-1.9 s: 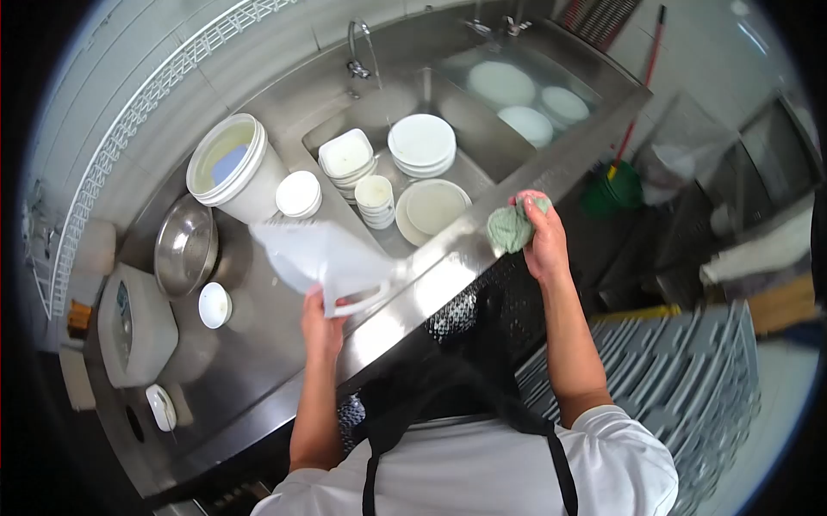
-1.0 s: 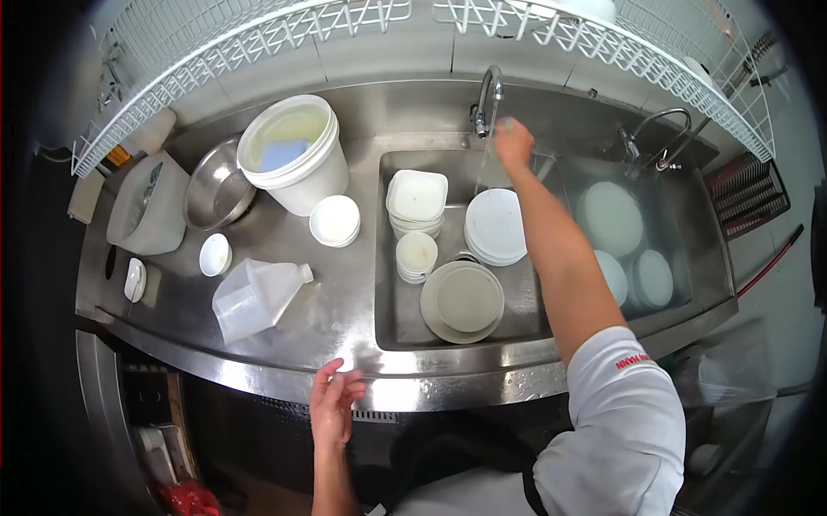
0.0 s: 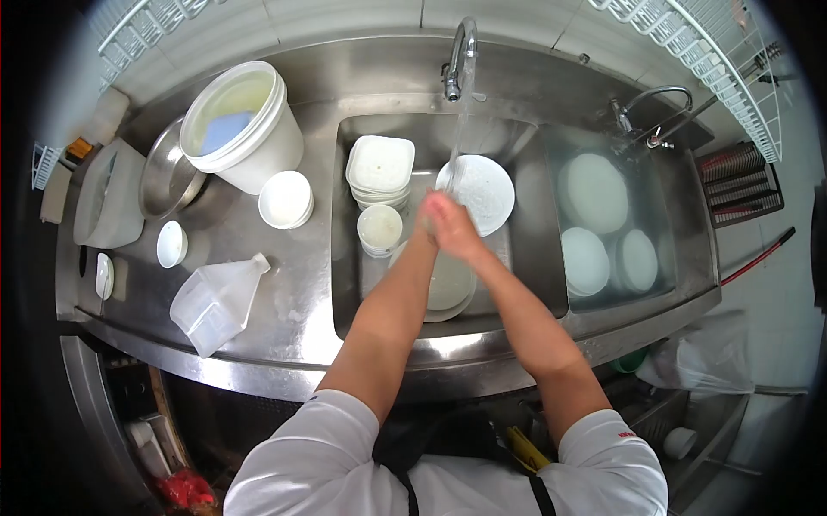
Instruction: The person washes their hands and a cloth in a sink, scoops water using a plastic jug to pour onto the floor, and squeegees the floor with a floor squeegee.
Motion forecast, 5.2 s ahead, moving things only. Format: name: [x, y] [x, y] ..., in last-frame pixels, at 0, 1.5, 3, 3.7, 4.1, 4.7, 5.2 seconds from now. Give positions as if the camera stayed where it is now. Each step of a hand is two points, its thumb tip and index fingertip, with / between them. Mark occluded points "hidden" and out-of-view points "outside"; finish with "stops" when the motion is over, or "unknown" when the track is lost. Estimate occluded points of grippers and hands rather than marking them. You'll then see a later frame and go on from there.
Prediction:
light green cloth: hidden [461, 189] [455, 198] [451, 209] [443, 185] [450, 205] [432, 201]
left hand: [441, 198]/[448, 195] [441, 206]/[438, 190] [441, 156]/[459, 160] [449, 188]/[455, 194] [433, 165]/[450, 162] [444, 190]/[448, 201] [456, 224]/[451, 221]
right hand: [430, 207]/[429, 205] [475, 175]/[478, 171] [449, 183]/[448, 164] [481, 80]/[475, 82] [484, 156]/[462, 151] [458, 169]/[446, 175] [414, 160]/[417, 175]

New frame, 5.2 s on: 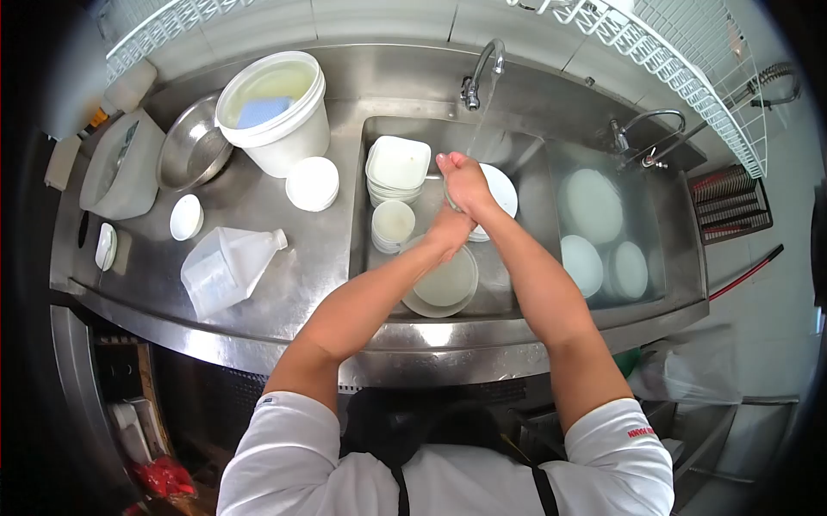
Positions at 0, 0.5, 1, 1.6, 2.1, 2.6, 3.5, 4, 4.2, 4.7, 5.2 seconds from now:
cut-open translucent plastic jug: [227, 267] [227, 267] [227, 267] [227, 267] [227, 267] [219, 258] [339, 226] [644, 224] [609, 206] [625, 244] [672, 362]
light green cloth: [450, 196] [452, 185] [441, 297] [318, 459] [216, 399] [168, 346] hidden hidden hidden hidden hidden
left hand: [470, 218]/[465, 215] [467, 209]/[421, 191] [468, 306]/[430, 301] [307, 469]/[303, 455] [205, 398]/[210, 390] [161, 320]/[150, 320] [282, 406]/[276, 416] [270, 429]/[258, 444] [319, 403]/[281, 410] [519, 308]/[512, 277] [571, 345]/[583, 304]
right hand: [440, 156]/[440, 170] [538, 133]/[515, 150] [558, 267]/[545, 257] [519, 295]/[509, 292] [246, 281]/[251, 262] [221, 257]/[234, 236] [386, 237]/[400, 260] [609, 241]/[623, 234] [587, 238]/[601, 228] [648, 260]/[640, 263] [673, 389]/[666, 385]

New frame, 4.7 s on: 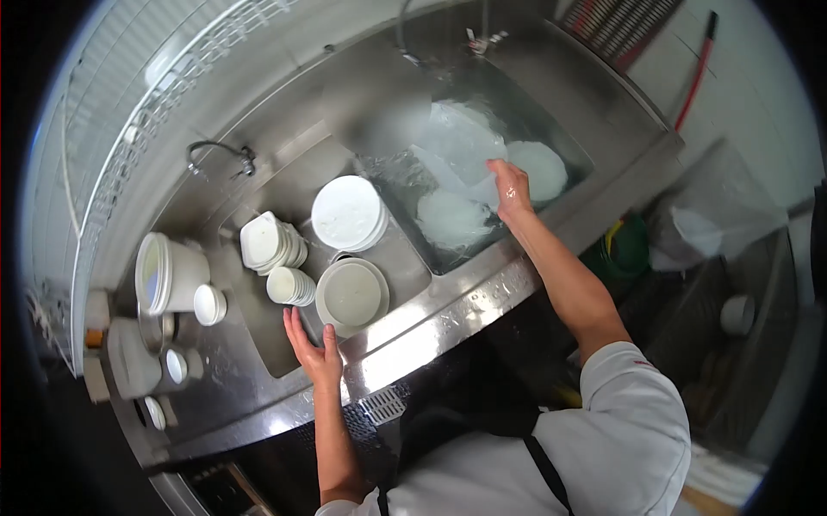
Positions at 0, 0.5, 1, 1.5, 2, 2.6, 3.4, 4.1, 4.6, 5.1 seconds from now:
cut-open translucent plastic jug: [459, 165] [623, 261] [602, 322] [549, 250] [538, 272] [583, 306] [494, 146] [526, 134] [661, 277] [593, 302]
left hand: [328, 326]/[294, 310] [429, 324]/[410, 279] [516, 302]/[530, 247] [520, 303]/[510, 250] [515, 304]/[516, 252] [522, 299]/[534, 246] [530, 297]/[524, 249] [528, 300]/[522, 249] [524, 300]/[527, 250] [527, 298]/[539, 242]
right hand: [492, 163]/[490, 172] [639, 300]/[630, 295] [607, 343]/[604, 345] [541, 260]/[546, 260] [535, 278]/[540, 282] [590, 321]/[578, 328] [479, 177]/[494, 173] [574, 159]/[563, 161] [664, 311]/[660, 310] [602, 312]/[602, 319]

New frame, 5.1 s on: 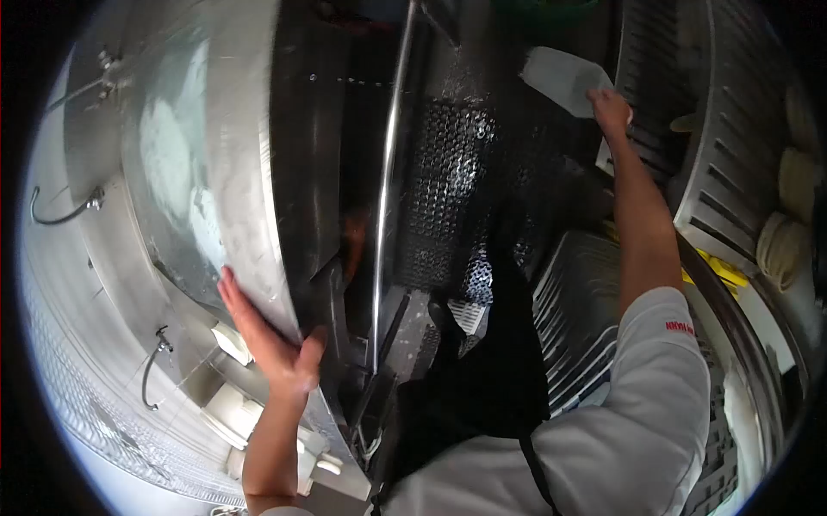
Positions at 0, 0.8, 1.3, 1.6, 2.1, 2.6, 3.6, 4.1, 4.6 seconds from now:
cut-open translucent plastic jug: [566, 80] [411, 151] [503, 145] [524, 122] [533, 154] [112, 212] [98, 316] [625, 128] [520, 86]
left hand: [314, 333]/[227, 275] [311, 340]/[226, 300] [313, 328]/[231, 273] [308, 327]/[232, 282] [310, 350]/[229, 310] [307, 372]/[224, 333] [307, 368]/[223, 323] [313, 354]/[229, 315] [321, 342]/[240, 291]
right hand: [587, 93]/[598, 101] [416, 184]/[415, 171] [501, 156]/[519, 149] [522, 144]/[536, 147] [580, 222]/[551, 205] [155, 239]/[148, 219] [93, 328]/[103, 316] [674, 225]/[667, 206] [528, 104]/[543, 104]

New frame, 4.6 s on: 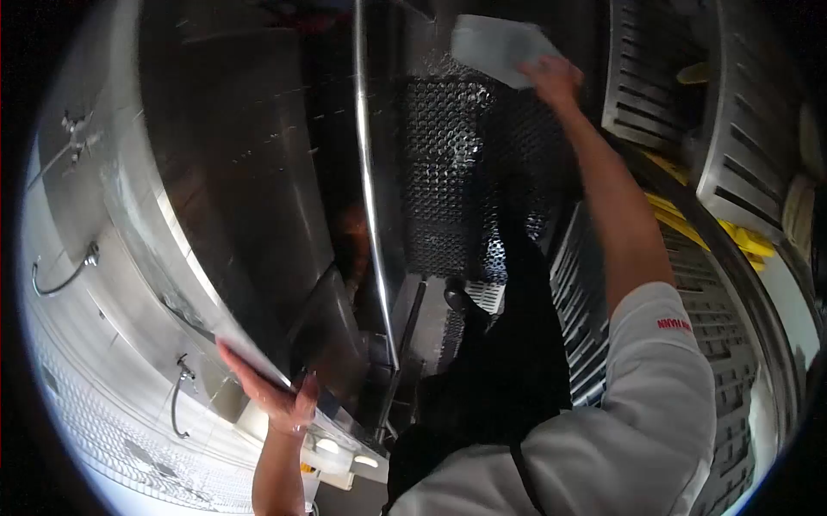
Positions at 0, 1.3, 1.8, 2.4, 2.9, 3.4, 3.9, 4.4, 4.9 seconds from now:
cut-open translucent plastic jug: [503, 50] hidden [398, 138] [552, 170] [413, 428] [111, 378] [131, 418] [119, 376] [137, 327]
left hand: [310, 378]/[221, 340] [300, 416]/[268, 385] [298, 410]/[249, 378] [291, 380]/[219, 359] [304, 512]/[300, 503] [472, 414]/[486, 401] [506, 389]/[518, 372] [497, 405]/[508, 391] [493, 404]/[508, 390]
right hand: [514, 69]/[532, 66] [516, 49]/[525, 42] [404, 171]/[409, 162] [553, 183]/[577, 170] [444, 513]/[495, 423] [82, 421]/[92, 374] [104, 452]/[105, 414] [94, 395]/[100, 369] [108, 340]/[104, 307]

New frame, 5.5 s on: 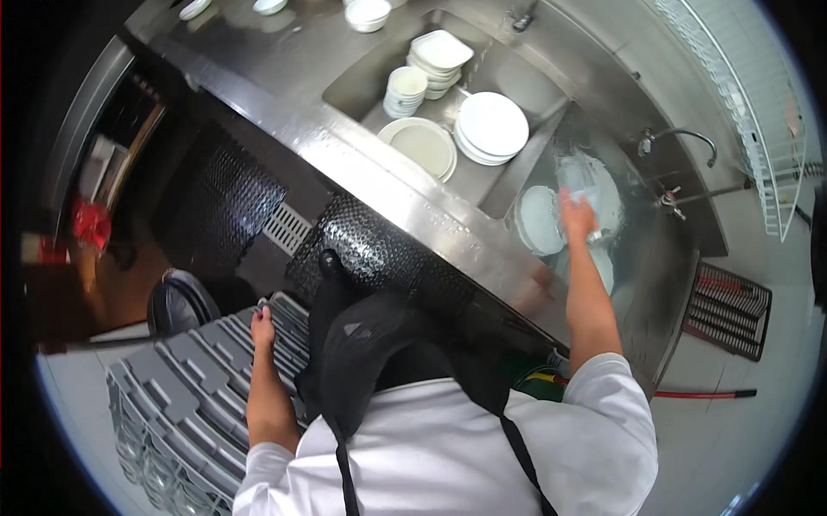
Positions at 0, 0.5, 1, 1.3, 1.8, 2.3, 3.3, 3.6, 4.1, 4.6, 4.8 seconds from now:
cut-open translucent plastic jug: [579, 188] [569, 149] [279, 158] [295, 246] [331, 223] [321, 215] [360, 215] [376, 226] [372, 274] [392, 253] [376, 280]
left hand: [267, 304]/[267, 311] [287, 280]/[283, 287] [290, 266]/[294, 264] [263, 230]/[269, 221] [301, 197]/[309, 190] [300, 240]/[307, 236] [352, 313]/[352, 313] [355, 315]/[355, 315] [355, 327]/[354, 327] [356, 329]/[355, 328] [350, 334]/[346, 333]
right hand: [568, 197]/[581, 207] [604, 187]/[598, 199] [341, 180]/[332, 174] [337, 259]/[330, 251] [347, 212]/[345, 223] [344, 230]/[341, 234] [367, 215]/[365, 224] [380, 237]/[378, 240] [384, 270]/[378, 281] [399, 246]/[392, 255] [375, 275]/[373, 285]

